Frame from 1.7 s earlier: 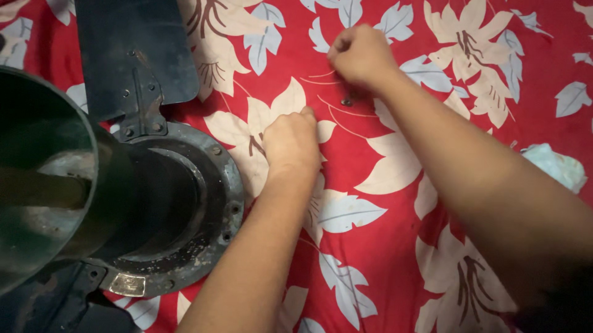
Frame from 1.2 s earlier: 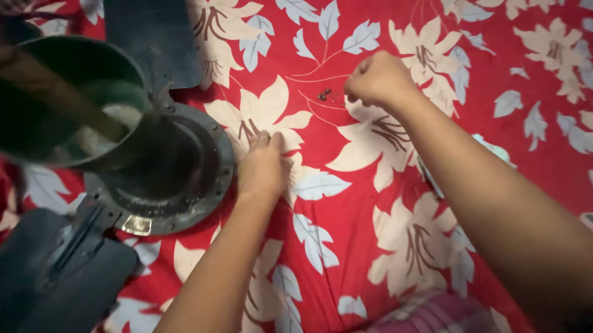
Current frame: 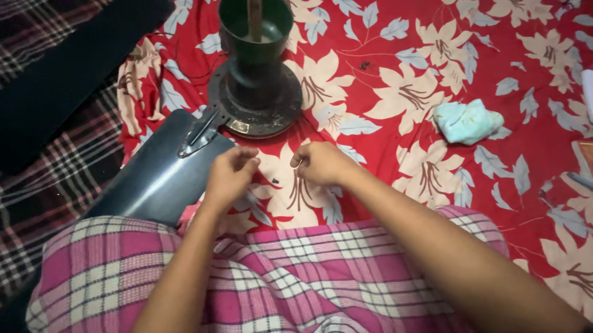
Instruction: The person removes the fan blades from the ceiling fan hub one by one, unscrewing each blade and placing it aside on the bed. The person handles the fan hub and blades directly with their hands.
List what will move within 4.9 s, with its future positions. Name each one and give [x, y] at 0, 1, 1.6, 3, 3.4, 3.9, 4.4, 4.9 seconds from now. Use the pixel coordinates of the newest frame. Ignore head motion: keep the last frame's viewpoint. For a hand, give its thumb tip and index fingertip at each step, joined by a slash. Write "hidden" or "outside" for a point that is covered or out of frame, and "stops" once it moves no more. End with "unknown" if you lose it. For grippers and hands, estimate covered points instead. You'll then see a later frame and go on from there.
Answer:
small dark screw: [275, 181] [275, 181] [280, 186] [411, 141] [414, 116] [393, 75] hidden hidden
left hand: [254, 160]/[255, 153] [238, 150]/[235, 142] [243, 151]/[241, 141] [404, 100]/[408, 111] [349, 87]/[356, 99] [354, 86]/[356, 95] [346, 100]/[347, 104] [305, 133]/[309, 134]
right hand: [300, 173]/[295, 165] [293, 187]/[288, 176] [285, 192]/[284, 189] [412, 129]/[393, 133] [418, 109]/[410, 110] [400, 79]/[398, 77] [403, 106]/[401, 103] [368, 149]/[364, 147]

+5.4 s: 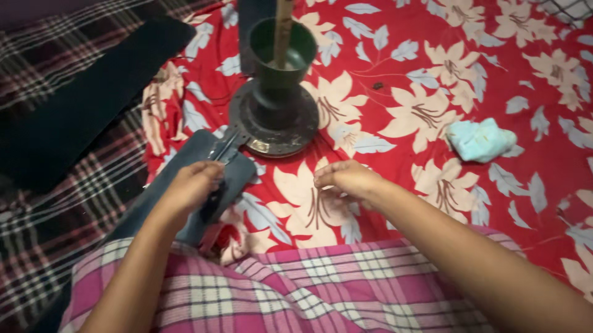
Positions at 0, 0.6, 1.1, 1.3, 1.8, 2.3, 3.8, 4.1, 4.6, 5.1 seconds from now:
dark teal fan blade: [148, 211] [151, 227] [152, 225] [133, 221] [122, 226] [159, 105] [106, 115] [131, 117] [98, 117] [84, 119]
left hand: [219, 165]/[224, 168] [186, 156]/[173, 146] [178, 147]/[173, 151] [146, 133]/[139, 135] [196, 162]/[187, 145] [112, 198]/[53, 155] [112, 110]/[113, 95] [136, 118]/[148, 118] [98, 118]/[112, 120] [122, 87]/[108, 88]
right hand: [318, 181]/[316, 179] [252, 168]/[253, 172] [247, 162]/[254, 173] [233, 143]/[235, 148] [202, 100]/[202, 115] [253, 8]/[244, 5] [181, 61]/[188, 70] [173, 63]/[176, 73] [172, 73]/[178, 80] [174, 120]/[188, 114]

